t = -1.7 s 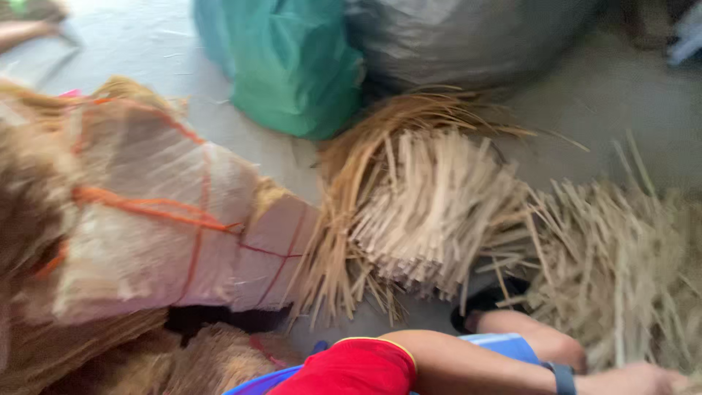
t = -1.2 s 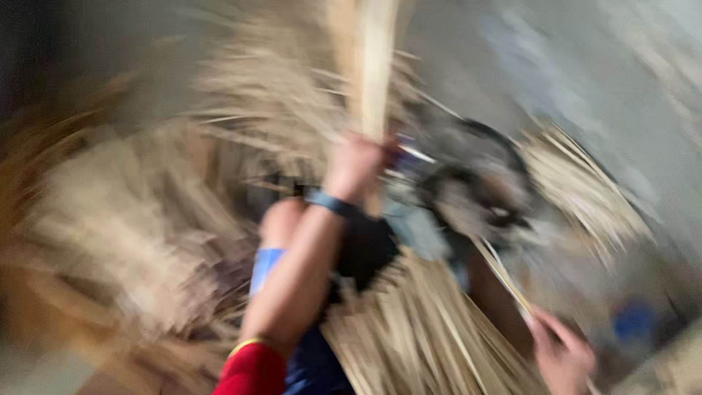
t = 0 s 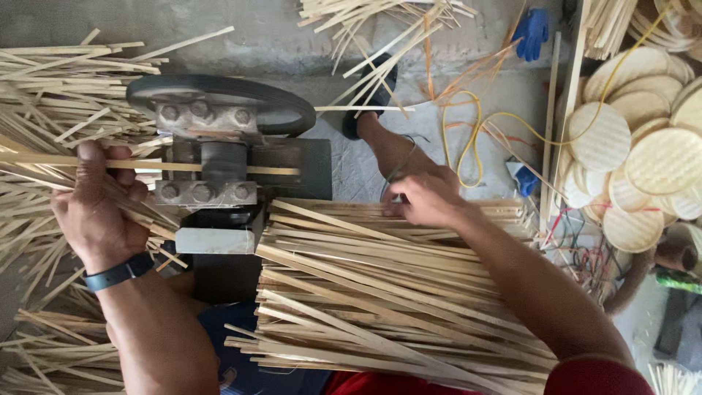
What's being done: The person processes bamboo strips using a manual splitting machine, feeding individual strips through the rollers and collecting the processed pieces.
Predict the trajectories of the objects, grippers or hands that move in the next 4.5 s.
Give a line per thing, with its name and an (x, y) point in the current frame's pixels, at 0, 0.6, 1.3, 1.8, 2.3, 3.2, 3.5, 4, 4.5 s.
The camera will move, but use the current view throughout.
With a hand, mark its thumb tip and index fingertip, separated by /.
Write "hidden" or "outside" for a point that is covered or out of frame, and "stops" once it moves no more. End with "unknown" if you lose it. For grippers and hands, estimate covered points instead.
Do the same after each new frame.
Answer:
bundle of split bamboo strips: (60, 176) outside (7, 149) (3, 163) outside outside (22, 148) outside outside
thin bamboo strip: hidden (485, 189) (249, 172) (45, 164) hidden hidden hidden hidden hidden
thin bamboo strip: hidden hidden hidden (410, 203) (414, 196) (297, 181) (11, 160) hidden hidden
thin bamboo strip: hidden hidden hidden hidden hidden hidden hidden (432, 195) (452, 206)
left hand: (84, 144)/(99, 152) (13, 163)/(58, 174) (86, 155)/(93, 152) (55, 150)/(86, 155) (35, 145)/(75, 153) (18, 180)/(59, 191) (84, 152)/(100, 153) outside/(13, 164) (18, 149)/(43, 154)
right hand: (383, 207)/(384, 196) (437, 200)/(427, 194) (365, 182)/(362, 166) (396, 209)/(395, 197) (398, 203)/(393, 190) (322, 188)/(324, 176) (367, 206)/(372, 188) (404, 201)/(400, 192) (425, 211)/(424, 199)

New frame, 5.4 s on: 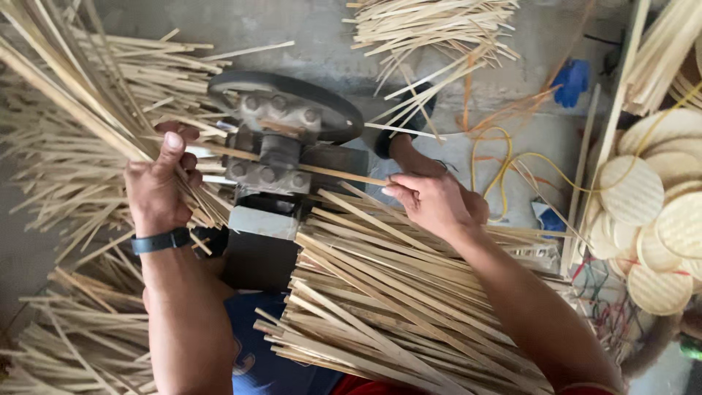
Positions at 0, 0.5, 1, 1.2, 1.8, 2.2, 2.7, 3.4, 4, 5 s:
bundle of split bamboo strips: (99, 115) (95, 118) (80, 147) (80, 150) (458, 106) (507, 144) hidden hidden hidden hidden
large stack of unsplit bamboo strips: (411, 302) (411, 302) (411, 302) (405, 309) (502, 307) (465, 287) (418, 277) (382, 283) stops
thin bamboo strip: (302, 168) (131, 134) hidden hidden hidden hidden hidden hidden hidden hidden
thin bamboo strip: hidden hidden hidden hidden hidden hidden hidden (431, 220) (499, 213) (58, 127)
left hand: (176, 133)/(172, 129) (126, 122)/(150, 128) (90, 131)/(123, 143) (95, 136)/(126, 149) (364, 259)/(353, 213) (458, 305)/(435, 217) (385, 311)/(370, 274) (263, 290)/(250, 279) (99, 169)/(102, 167) (87, 126)/(108, 119)
right hand: (390, 192)/(392, 181) (415, 238)/(413, 232) (416, 247)/(418, 239) (408, 265)/(408, 257) (418, 260)/(423, 178) (501, 133)/(490, 135) (380, 147)/(386, 144) (410, 214)/(404, 211) (432, 203)/(429, 193) (376, 230)/(375, 220)

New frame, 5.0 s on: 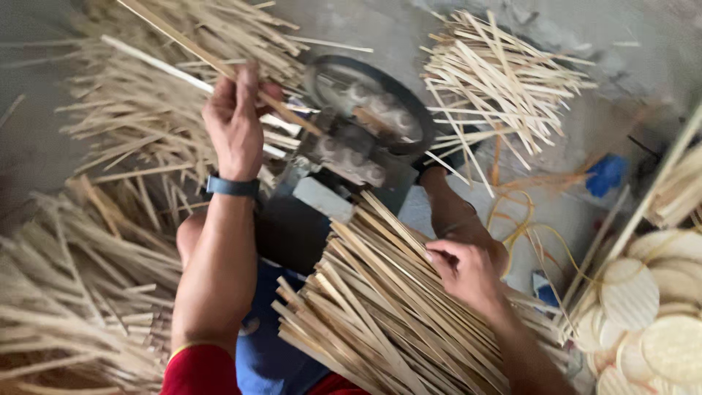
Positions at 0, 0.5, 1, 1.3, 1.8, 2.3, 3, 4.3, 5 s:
bundle of split bamboo strips: hidden hidden hidden hidden hidden (227, 69) (214, 83) (194, 78) (238, 78)
thin bamboo strip: (214, 63) (387, 205) (371, 209) (406, 191) (200, 66) hidden hidden hidden hidden
thin bamboo strip: hidden hidden (471, 245) (478, 244) (471, 241) (239, 87) hidden hidden hidden
thin bamboo strip: hidden hidden hidden hidden hidden hidden hidden (487, 265) (212, 73)
left hand: (239, 70)/(253, 70) (345, 195)/(377, 170) (341, 215)/(372, 183) (334, 182)/(354, 164) (246, 101)/(247, 111) (255, 90)/(274, 93) (242, 89)/(254, 104) (210, 89)/(242, 99) (262, 91)/(277, 105)
right hand: (429, 254)/(428, 245) (447, 262)/(443, 248) (471, 251)/(470, 236) (476, 242)/(476, 228) (428, 216)/(430, 207) (438, 261)/(437, 250) (486, 256)/(487, 249) (461, 257)/(459, 243) (453, 258)/(450, 251)

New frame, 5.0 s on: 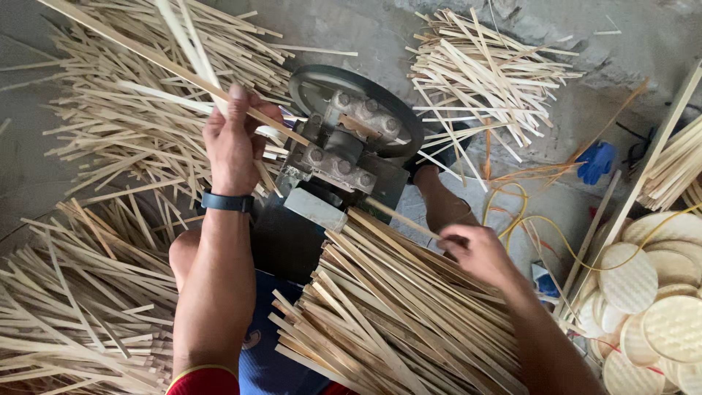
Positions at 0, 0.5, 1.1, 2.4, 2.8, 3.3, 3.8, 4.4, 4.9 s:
bundle of split bamboo strips: (208, 77) (189, 79) (209, 78) (207, 76) (139, 79) (202, 79) (209, 75) (159, 75) (211, 73)
thin bamboo strip: (461, 250) (464, 223) (198, 70) hidden hidden hidden hidden hidden hidden
thin bamboo strip: hidden hidden hidden (449, 256) (470, 255) (437, 214) (181, 73) hidden hidden
thin bamboo strip: hidden hidden hidden hidden hidden hidden (445, 249) (490, 233) (303, 141)
left hand: (235, 89)/(252, 102) (218, 90)/(234, 104) (235, 84)/(252, 97) (229, 84)/(250, 97) (161, 87)/(194, 99) (235, 93)/(245, 105) (235, 87)/(254, 101) (185, 84)/(211, 100) (248, 92)/(257, 104)
right hand: (443, 247)/(439, 240) (425, 209)/(425, 198) (425, 264)/(423, 255) (435, 246)/(430, 240) (457, 249)/(450, 239) (407, 198)/(409, 203) (431, 239)/(423, 235) (446, 223)/(444, 209) (419, 227)/(428, 214)

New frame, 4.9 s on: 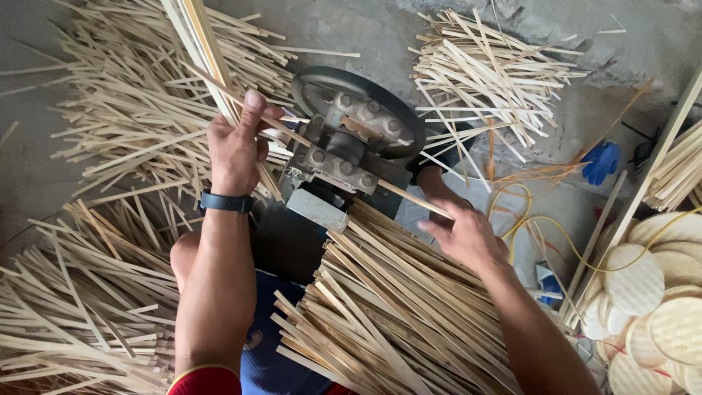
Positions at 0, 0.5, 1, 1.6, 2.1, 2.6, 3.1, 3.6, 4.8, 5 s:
bundle of split bamboo strips: (217, 77) (206, 78) (96, 105) (222, 81) (191, 84) (232, 79) (159, 79) (224, 76) (122, 79) (208, 97)
thin bamboo strip: (307, 143) (184, 76) hidden hidden hidden hidden hidden hidden hidden hidden
thin bamboo strip: hidden (483, 234) (465, 229) (203, 76) hidden hidden hidden hidden hidden hidden
thin bamboo strip: hidden hidden hidden hidden (466, 236) (322, 152) hidden hidden hidden hidden
thin bamboo strip: hidden hidden hidden hidden hidden hidden (486, 241) (324, 149) hidden hidden
thin bamboo strip: hidden hidden hidden hidden hidden hidden hidden hidden (485, 241) (444, 218)
left hand: (253, 95)/(262, 107) (230, 88)/(251, 100) (124, 98)/(157, 110) (250, 97)/(264, 112) (221, 90)/(232, 104) (263, 99)/(274, 113) (190, 84)/(218, 99) (258, 92)/(270, 110) (160, 76)/(185, 89) (242, 101)/(249, 120)
right hand: (423, 228)/(432, 215) (467, 234)/(463, 223) (441, 218)/(439, 208) (444, 253)/(439, 245) (461, 235)/(454, 224) (433, 218)/(436, 215) (483, 239)/(482, 235) (431, 238)/(434, 228) (471, 235)/(472, 224) (432, 214)/(431, 202)

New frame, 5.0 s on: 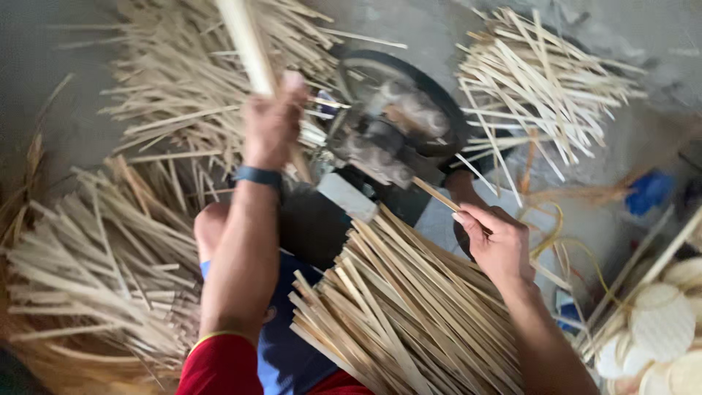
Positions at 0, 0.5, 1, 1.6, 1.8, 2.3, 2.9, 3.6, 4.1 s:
bundle of split bamboo strips: (260, 71) (260, 62) (252, 70) (267, 65) (272, 63) (277, 60) (190, 51) (257, 54) (237, 60)
thin bamboo strip: (477, 223) (267, 73) hidden hidden hidden hidden hidden hidden hidden
thin bamboo strip: hidden hidden (536, 272) (533, 267) (504, 243) (259, 54) hidden hidden hidden
thin bamboo strip: hidden hidden hidden hidden hidden (483, 263) (502, 241) (252, 53) hidden
left hand: (292, 79)/(295, 99) (277, 69)/(299, 82) (263, 63)/(282, 78) (295, 72)/(301, 88) (306, 78)/(308, 88) (300, 73)/(313, 89) (217, 56)/(241, 75) (275, 61)/(290, 78) (251, 54)/(270, 73)
right hand: (465, 216)/(466, 205) (483, 276)/(484, 259) (516, 267)/(518, 258) (563, 287)/(567, 278) (512, 252)/(516, 243) (485, 261)/(482, 255) (489, 235)/(492, 226) (462, 266)/(459, 258) (503, 252)/(500, 240)

